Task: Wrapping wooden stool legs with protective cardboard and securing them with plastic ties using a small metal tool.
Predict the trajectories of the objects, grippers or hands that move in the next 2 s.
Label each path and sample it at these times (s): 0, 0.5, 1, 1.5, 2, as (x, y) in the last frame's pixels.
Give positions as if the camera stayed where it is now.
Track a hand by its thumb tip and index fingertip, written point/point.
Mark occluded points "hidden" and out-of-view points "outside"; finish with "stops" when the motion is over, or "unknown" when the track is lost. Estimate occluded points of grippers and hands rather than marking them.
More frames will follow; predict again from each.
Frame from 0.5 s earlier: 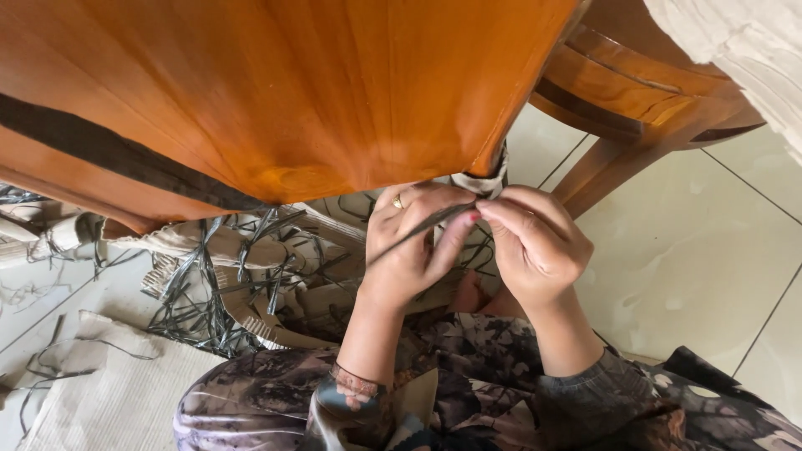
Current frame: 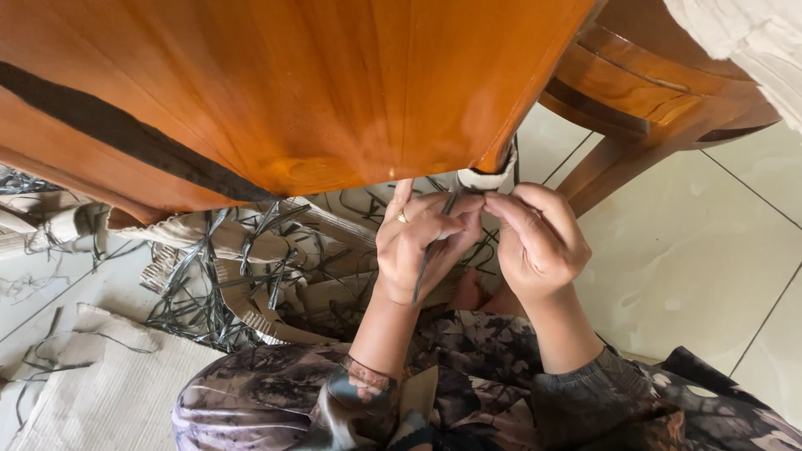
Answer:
dark grey plastic tie: (456, 194) (471, 199) (474, 204) (469, 213) (464, 203)
left hand: (475, 201)/(462, 221) (477, 219)/(435, 200) (479, 221)/(420, 201) (445, 214)/(404, 225) (410, 216)/(378, 218)
right hand: (496, 191)/(485, 194) (500, 205)/(493, 217) (491, 214)/(487, 218) (506, 205)/(501, 212) (522, 194)/(540, 178)

